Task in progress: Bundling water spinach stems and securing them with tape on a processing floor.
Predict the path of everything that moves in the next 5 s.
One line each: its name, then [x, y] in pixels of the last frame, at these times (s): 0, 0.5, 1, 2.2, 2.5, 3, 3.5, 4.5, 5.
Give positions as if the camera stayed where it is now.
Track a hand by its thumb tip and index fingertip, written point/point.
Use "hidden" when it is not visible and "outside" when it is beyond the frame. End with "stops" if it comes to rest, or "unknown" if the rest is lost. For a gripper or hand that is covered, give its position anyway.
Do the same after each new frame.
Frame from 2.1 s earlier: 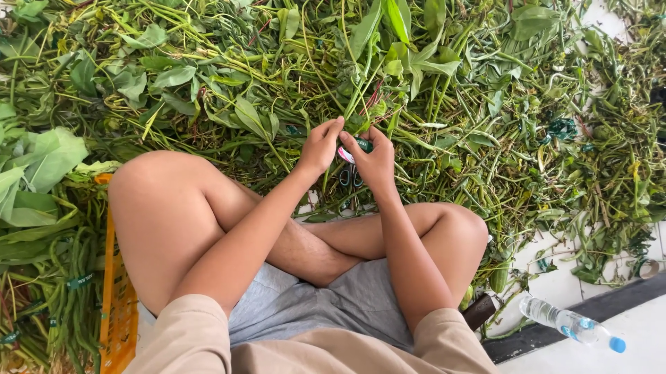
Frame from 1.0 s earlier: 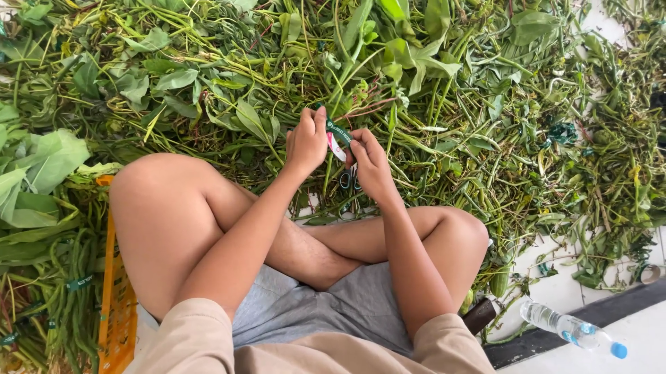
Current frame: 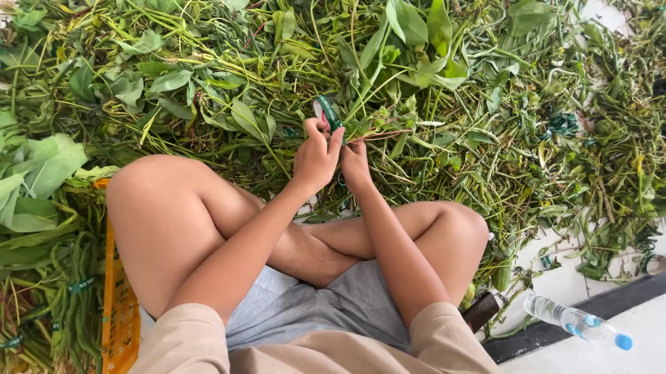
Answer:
leafy red-stemmed water spinach bundle: [383, 85] [385, 86] [387, 76] [389, 66] [401, 68] [374, 63] [381, 81] [378, 72] [380, 70]
roll of green tape: [327, 113] [330, 120] [327, 126] [316, 102] [332, 103] [355, 140] [348, 157] [345, 149] [349, 144]
scissors with black and teal handles: [343, 179] [343, 179] [343, 179] [343, 179] [343, 179] [343, 179] [343, 179] [352, 171] [399, 172]
left hand: [340, 130]/[324, 130] [339, 131]/[331, 133] [337, 144]/[322, 133] [330, 126]/[324, 132] [333, 127]/[332, 136] [325, 118]/[324, 132] [336, 129]/[326, 135] [329, 117]/[331, 132] [339, 119]/[333, 129]
right hand: [340, 140]/[336, 133] [358, 153]/[354, 170] [328, 120]/[340, 103] [317, 101]/[320, 80] [327, 96]/[330, 79] [364, 146]/[365, 121] [353, 153]/[346, 144] [351, 177]/[359, 186] [401, 187]/[402, 191]

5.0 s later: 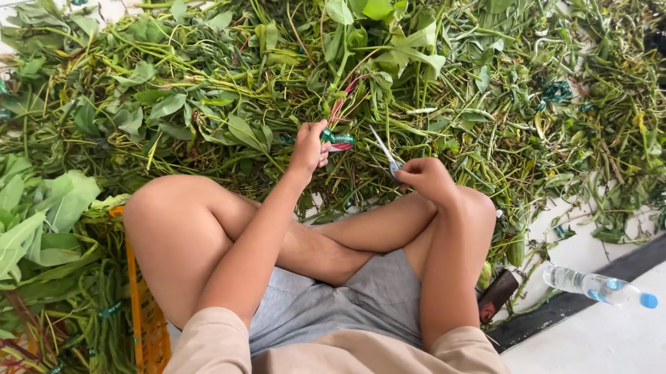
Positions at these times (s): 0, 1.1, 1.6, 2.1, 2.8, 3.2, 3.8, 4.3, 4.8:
leafy red-stemmed water spinach bundle: [359, 64] [363, 68] [366, 70] [360, 67] [366, 68] [345, 65] outside [44, 291] [4, 312]
roll of green tape: [340, 141] [342, 144] [341, 145] [339, 147] [332, 169] stops
scissors with black and teal handles: [392, 162] [346, 172] [339, 174] [340, 174] [365, 168] [364, 157] stops
left hand: [325, 118]/[322, 129] [327, 123]/[324, 131] [325, 123]/[323, 132] [327, 132]/[316, 124] [318, 130]/[307, 124] [326, 148]/[316, 139] outside [82, 373]/outside outside
right hand: [397, 177]/[399, 181] [363, 163]/[341, 192] [354, 167]/[335, 190] [353, 169]/[338, 193] [362, 178]/[369, 183] [336, 164]/[335, 145] [322, 189]/[317, 181] [320, 195]/[319, 189] [312, 191]/[315, 182]

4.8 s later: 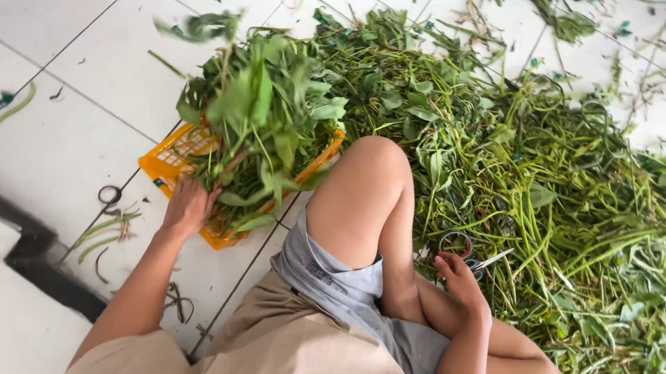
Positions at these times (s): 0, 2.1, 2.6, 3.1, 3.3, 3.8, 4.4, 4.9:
bunch of light green water spinach stems: hidden hidden [577, 252] [577, 252] [563, 242] [547, 240] [547, 236] [544, 180]
left hand: [218, 192]/[201, 191] [429, 168]/[430, 156] [544, 258]/[540, 250] [519, 259]/[514, 255] [552, 256]/[539, 255] [543, 244]/[547, 246] [540, 243]/[540, 249] [539, 188]/[543, 200]
right hand: [436, 259]/[438, 255] [544, 277]/[547, 286] [550, 299]/[556, 299] [539, 287]/[542, 289] [552, 268]/[555, 268] [541, 257]/[541, 259] [540, 251]/[542, 248] [494, 245]/[494, 241]

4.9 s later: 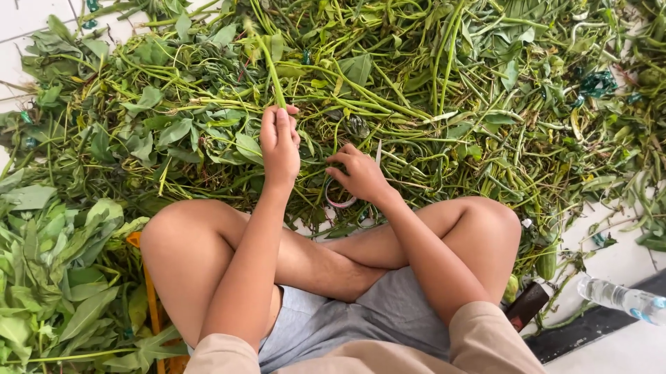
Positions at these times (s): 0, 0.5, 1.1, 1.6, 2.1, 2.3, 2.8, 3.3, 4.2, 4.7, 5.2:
bunch of light green water spinach stems: [279, 96] [304, 107] [342, 122] [306, 98] [261, 92] [316, 106] [350, 121] [328, 112] [292, 100] [334, 110] [330, 111]
left hand: [280, 112]/[297, 113] [310, 113]/[315, 124] [346, 140]/[347, 150] [310, 114]/[319, 118] [270, 103]/[280, 104] [325, 113]/[330, 117] [353, 137]/[356, 136] [328, 130]/[336, 125] [292, 115]/[307, 120] [345, 123]/[343, 127] [330, 127]/[333, 134]
right hand: [330, 170]/[329, 162] [350, 147]/[336, 137] [360, 141]/[345, 127] [354, 156]/[355, 152] [416, 107]/[414, 103] [396, 113]/[398, 109] [354, 135]/[357, 133] [374, 120]/[375, 111] [371, 125]/[370, 122] [366, 136]/[351, 123] [361, 132]/[359, 122]

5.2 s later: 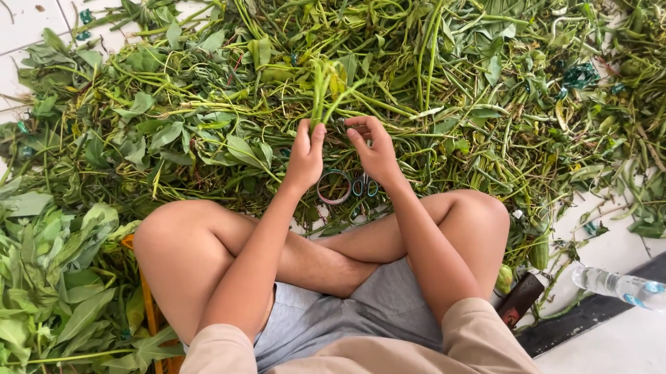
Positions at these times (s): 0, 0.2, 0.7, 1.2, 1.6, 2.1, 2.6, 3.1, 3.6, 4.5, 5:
bunch of light green water spinach stems: [318, 111] [286, 106] [283, 107] [286, 106] [278, 107] [331, 121] [323, 123] [285, 112] [289, 118] [295, 115] [292, 111]
left hand: [319, 126]/[323, 133] [284, 118]/[297, 129] [284, 116]/[293, 129] [292, 116]/[297, 124] [285, 110]/[291, 120] [333, 131]/[336, 139] [321, 133]/[321, 134] [302, 115]/[291, 112] [303, 117]/[304, 125] [309, 120]/[309, 118] [306, 116]/[306, 120]
right hand: [351, 131]/[348, 121] [352, 136]/[356, 122] [353, 132]/[359, 129] [351, 145]/[353, 131] [352, 134]/[351, 127] [343, 134]/[345, 121] [333, 138]/[338, 131] [350, 146]/[354, 142] [359, 122]/[360, 114] [377, 117]/[389, 97] [379, 120]/[383, 114]

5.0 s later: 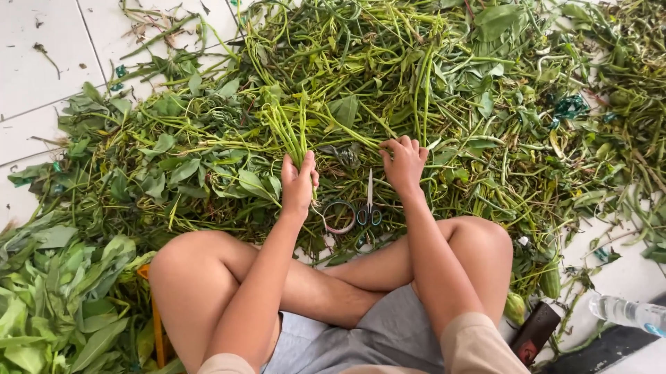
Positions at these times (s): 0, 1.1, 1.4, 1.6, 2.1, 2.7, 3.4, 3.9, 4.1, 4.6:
bunch of light green water spinach stems: [297, 149] [316, 149] [317, 150] [320, 153] [289, 146] [297, 156] [310, 161] [302, 149] [294, 144] [305, 162]
left hand: [309, 152]/[309, 156] [325, 156]/[329, 165] [330, 159]/[329, 162] [332, 165]/[328, 162] [303, 152]/[305, 158] [307, 162]/[310, 165] [327, 166]/[315, 168] [313, 156]/[316, 156] [307, 160]/[310, 156] [316, 170]/[314, 173]
right hand: [379, 153]/[384, 148] [324, 179]/[327, 171] [323, 189]/[328, 181] [327, 183]/[332, 176] [371, 145]/[381, 128] [374, 154]/[374, 149] [319, 207]/[323, 192] [359, 156]/[365, 142] [370, 155]/[376, 145] [380, 147]/[372, 140]

